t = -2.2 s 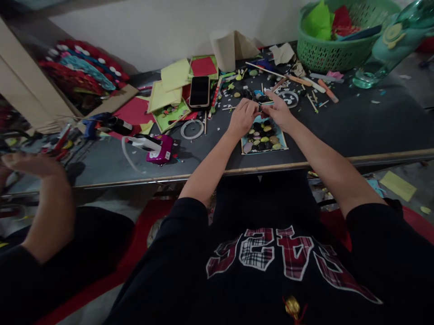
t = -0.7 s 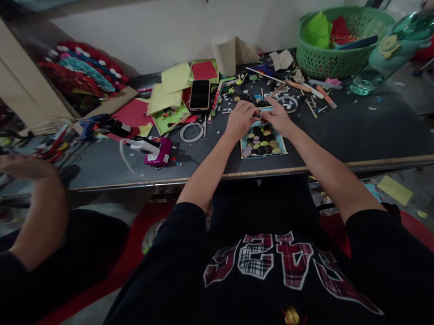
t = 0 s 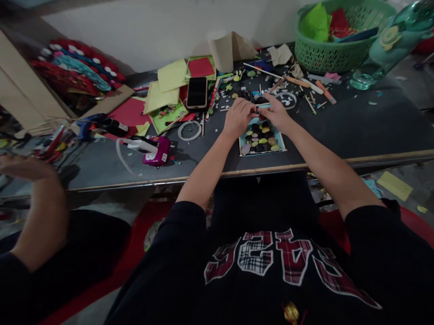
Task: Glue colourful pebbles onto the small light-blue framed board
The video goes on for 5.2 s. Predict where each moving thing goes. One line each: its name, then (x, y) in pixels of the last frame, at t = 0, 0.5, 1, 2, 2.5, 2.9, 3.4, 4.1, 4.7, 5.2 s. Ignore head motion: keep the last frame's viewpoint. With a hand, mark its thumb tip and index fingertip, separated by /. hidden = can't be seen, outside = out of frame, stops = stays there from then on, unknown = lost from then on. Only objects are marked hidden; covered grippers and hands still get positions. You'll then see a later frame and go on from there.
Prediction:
left hand: (259, 118)/(254, 112) (259, 117)/(255, 112) (258, 113)/(255, 109) (257, 111)/(250, 114) (258, 112)/(249, 114) (256, 110)/(250, 112) (253, 106)/(252, 105) (243, 100)/(243, 104) (256, 108)/(256, 103) (255, 108)/(253, 109)
right hand: (257, 108)/(260, 93) (258, 107)/(260, 91) (260, 105)/(260, 91) (253, 115)/(260, 88) (251, 115)/(259, 86) (250, 114)/(260, 85) (253, 109)/(262, 82) stops

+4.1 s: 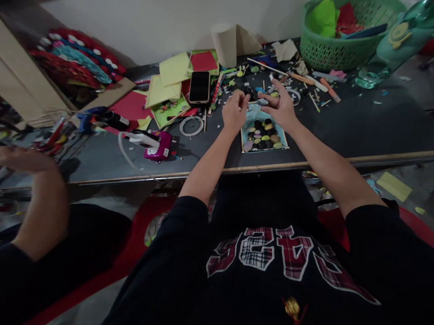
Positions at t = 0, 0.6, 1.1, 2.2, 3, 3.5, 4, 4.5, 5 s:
left hand: (247, 96)/(247, 101) (260, 105)/(260, 100) (259, 105)/(257, 106) (260, 108)/(264, 98) (263, 110)/(263, 96) (263, 112)/(263, 95) (259, 106)/(264, 98) (261, 108)/(261, 103) (261, 107)/(264, 104)

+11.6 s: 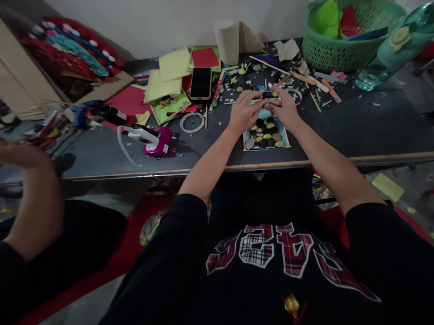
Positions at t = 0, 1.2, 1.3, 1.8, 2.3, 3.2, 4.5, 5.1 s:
left hand: (263, 105)/(267, 102) (264, 106)/(265, 103) (264, 107)/(265, 103) (269, 117)/(264, 105) (268, 116)/(265, 104) (269, 116)/(265, 105) (267, 112)/(266, 105) (269, 112)/(267, 108)

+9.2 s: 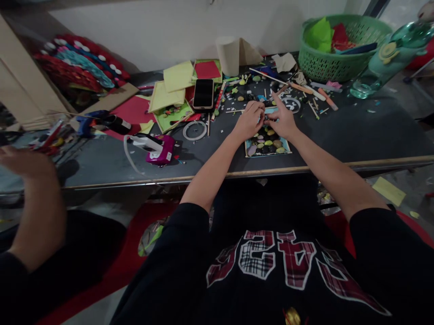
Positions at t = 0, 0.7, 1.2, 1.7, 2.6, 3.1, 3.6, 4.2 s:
small dark grey pebble: (266, 118) (264, 112) (262, 116) (262, 117) (262, 112) (264, 113) (262, 114) (261, 110)
left hand: (268, 118)/(265, 118) (265, 113)/(264, 112) (265, 117)/(261, 117) (265, 118)/(261, 118) (263, 115)/(264, 105) (267, 117)/(262, 111) (265, 117)/(263, 117) (266, 113)/(261, 108)
right hand: (260, 122)/(269, 93) (259, 116)/(274, 89) (259, 120)/(268, 93) (259, 119)/(262, 94) (258, 114)/(271, 90) (251, 118)/(265, 89) (256, 116)/(266, 91) (267, 107)/(263, 98)

